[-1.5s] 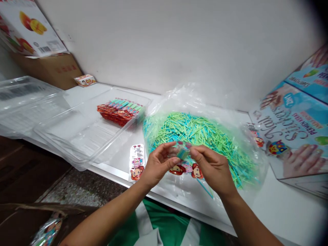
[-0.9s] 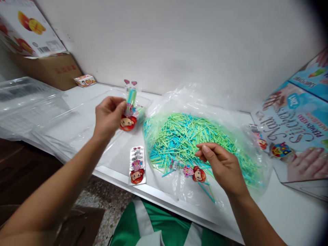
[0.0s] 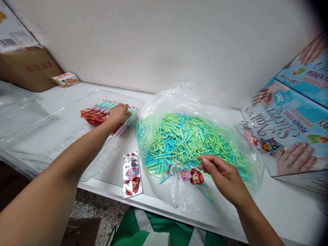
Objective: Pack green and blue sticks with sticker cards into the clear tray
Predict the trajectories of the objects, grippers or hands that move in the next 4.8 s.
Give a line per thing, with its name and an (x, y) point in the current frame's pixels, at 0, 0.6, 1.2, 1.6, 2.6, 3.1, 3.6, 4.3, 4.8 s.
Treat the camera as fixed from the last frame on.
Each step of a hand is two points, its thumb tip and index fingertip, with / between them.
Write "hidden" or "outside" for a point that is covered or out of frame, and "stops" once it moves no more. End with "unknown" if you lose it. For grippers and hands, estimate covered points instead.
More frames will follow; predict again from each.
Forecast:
mermaid-print packet, already filled: (125, 115) (137, 124) hidden hidden hidden hidden hidden hidden hidden
clear mermaid-print packet: (187, 174) (184, 178) (188, 180) (187, 189) (178, 186) (173, 182) (177, 178) (195, 171) (203, 180)
small bunch of green and blue sticks: hidden hidden hidden hidden (215, 170) (207, 171) (207, 175) (195, 184) (196, 188)
left hand: (131, 114)/(128, 111) (171, 143)/(170, 137) (188, 163)/(186, 160) (191, 169)/(187, 169) (181, 166)/(179, 167) (175, 161)/(173, 161) (180, 161)/(177, 161) (197, 163)/(196, 163) (202, 177)/(205, 176)
right hand: (203, 161)/(198, 160) (196, 175)/(197, 171) (203, 190)/(202, 196) (221, 175)/(226, 174) (212, 163)/(208, 165) (206, 172)/(202, 168) (204, 177)/(201, 174) (192, 187)/(188, 184) (192, 190)/(188, 185)

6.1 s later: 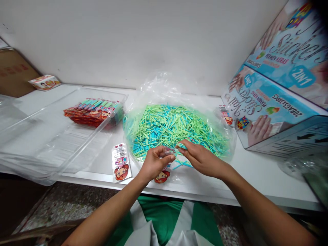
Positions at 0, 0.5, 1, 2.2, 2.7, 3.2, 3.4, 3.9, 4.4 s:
clear mermaid-print packet: (166, 165) (166, 157) (177, 158) (165, 177) (169, 180) (170, 179) (171, 180) stops
small bunch of green and blue sticks: (180, 146) (176, 153) (177, 157) (171, 151) (175, 154) stops
left hand: (176, 157)/(173, 156) (172, 156)/(171, 157) (176, 161)/(173, 161) (175, 153)/(175, 162) (179, 156)/(178, 163) (180, 157)/(180, 165) stops
right hand: (180, 152)/(177, 153) (179, 162)/(171, 147) (191, 161)/(172, 144) (181, 145)/(177, 146) (181, 150)/(182, 154) (181, 148)/(180, 151) (183, 151)/(183, 150) (181, 149)/(181, 151) (180, 149)/(179, 150)

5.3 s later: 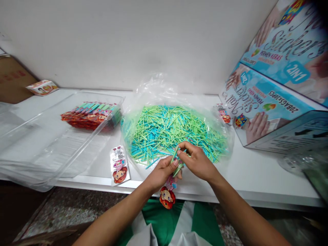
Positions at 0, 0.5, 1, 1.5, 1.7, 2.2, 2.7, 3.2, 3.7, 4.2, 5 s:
clear mermaid-print packet: (171, 184) (170, 181) (170, 171) (168, 155) (170, 155) (135, 135) (95, 111) (105, 114) (99, 113) stops
clear mermaid-print packet: hidden hidden hidden hidden hidden (118, 165) (118, 165) (118, 165) (118, 165) (118, 164) (110, 161)
small bunch of green and blue sticks: (176, 159) (176, 160) (171, 161) (166, 155) (168, 153) (130, 127) (98, 104) (108, 108) hidden hidden hidden
left hand: (179, 161)/(181, 167) (178, 159)/(179, 166) (172, 156)/(173, 159) (170, 164)/(170, 143) (171, 164)/(169, 143) (133, 134)/(131, 130) (99, 105)/(94, 97) (106, 106)/(104, 103) (117, 156)/(112, 153) (111, 156)/(108, 160) (102, 156)/(102, 147)
right hand: (179, 152)/(177, 152) (177, 151)/(176, 155) (189, 141)/(187, 142) (177, 150)/(172, 152) (177, 148)/(173, 149) (176, 138)/(174, 139) (179, 143)/(178, 146) (178, 147)/(178, 148) (185, 164)/(187, 162) (190, 160)/(192, 162) (188, 161)/(186, 159)

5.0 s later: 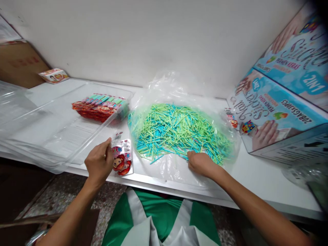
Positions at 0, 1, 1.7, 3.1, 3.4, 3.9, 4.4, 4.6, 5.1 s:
clear mermaid-print packet: (118, 152) (139, 143) (149, 147) (158, 154) (158, 155) (159, 155) (155, 140) (155, 141) (167, 155)
clear mermaid-print packet: hidden hidden hidden hidden hidden hidden (160, 140) (165, 146) (165, 146)
small bunch of green and blue sticks: hidden (199, 149) (191, 152) (193, 156) (195, 156) (193, 157) (193, 148) (173, 145) (183, 141)
left hand: (111, 146)/(112, 138) (129, 134)/(130, 130) (143, 137)/(143, 136) (154, 141)/(154, 140) (155, 142)/(154, 141) (158, 144)/(154, 146) (160, 130)/(157, 128) (159, 127)/(158, 128) (176, 142)/(173, 144)
right hand: (192, 161)/(190, 159) (196, 150)/(193, 152) (189, 153)/(189, 153) (190, 157)/(188, 158) (191, 157)/(189, 158) (189, 158)/(187, 158) (190, 150)/(187, 151) (173, 149)/(170, 150) (179, 143)/(181, 148)

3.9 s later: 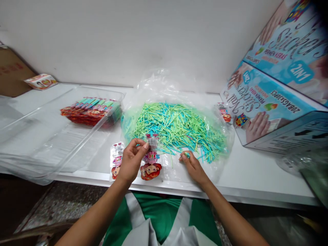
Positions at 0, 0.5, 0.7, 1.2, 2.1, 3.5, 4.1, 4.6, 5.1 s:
clear mermaid-print packet: (151, 157) (148, 141) (147, 143) (159, 156) (161, 160) (178, 160) (166, 175) stops
small bunch of green and blue sticks: (187, 156) (186, 147) (166, 145) (174, 141) (178, 143) (176, 155) (174, 149) (173, 153) (175, 156)
left hand: (149, 146)/(145, 148) (152, 131)/(149, 129) (150, 128)/(150, 129) (166, 143)/(164, 144) (171, 149)/(171, 153) (178, 162)/(177, 165) (177, 153)/(177, 160) (176, 153)/(175, 159) (178, 154)/(179, 159)
right hand: (184, 156)/(181, 157) (183, 149)/(181, 150) (165, 149)/(163, 150) (171, 143)/(174, 148) (175, 145)/(176, 150) (183, 166)/(168, 144) (179, 136)/(174, 144) (181, 151)/(179, 152) (180, 150)/(180, 150)

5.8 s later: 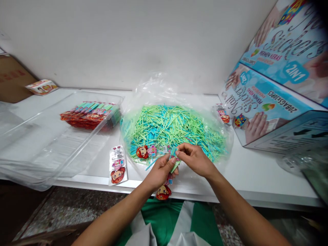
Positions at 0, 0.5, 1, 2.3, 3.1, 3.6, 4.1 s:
clear mermaid-print packet: (167, 178) (168, 179) (169, 179) (165, 171) (159, 158) (81, 107) (95, 112)
small bunch of green and blue sticks: (174, 159) (175, 159) (175, 159) (170, 155) (160, 153) (82, 97) (101, 106)
left hand: (176, 158)/(178, 164) (176, 158)/(178, 164) (176, 157)/(179, 164) (171, 153)/(170, 159) (158, 154)/(159, 153) (79, 94)/(79, 94) (103, 106)/(102, 98)
right hand: (177, 152)/(177, 154) (176, 152)/(175, 152) (177, 152)/(174, 147) (195, 133)/(191, 134) (170, 142)/(169, 144) (172, 139)/(173, 141) (174, 139)/(175, 143)

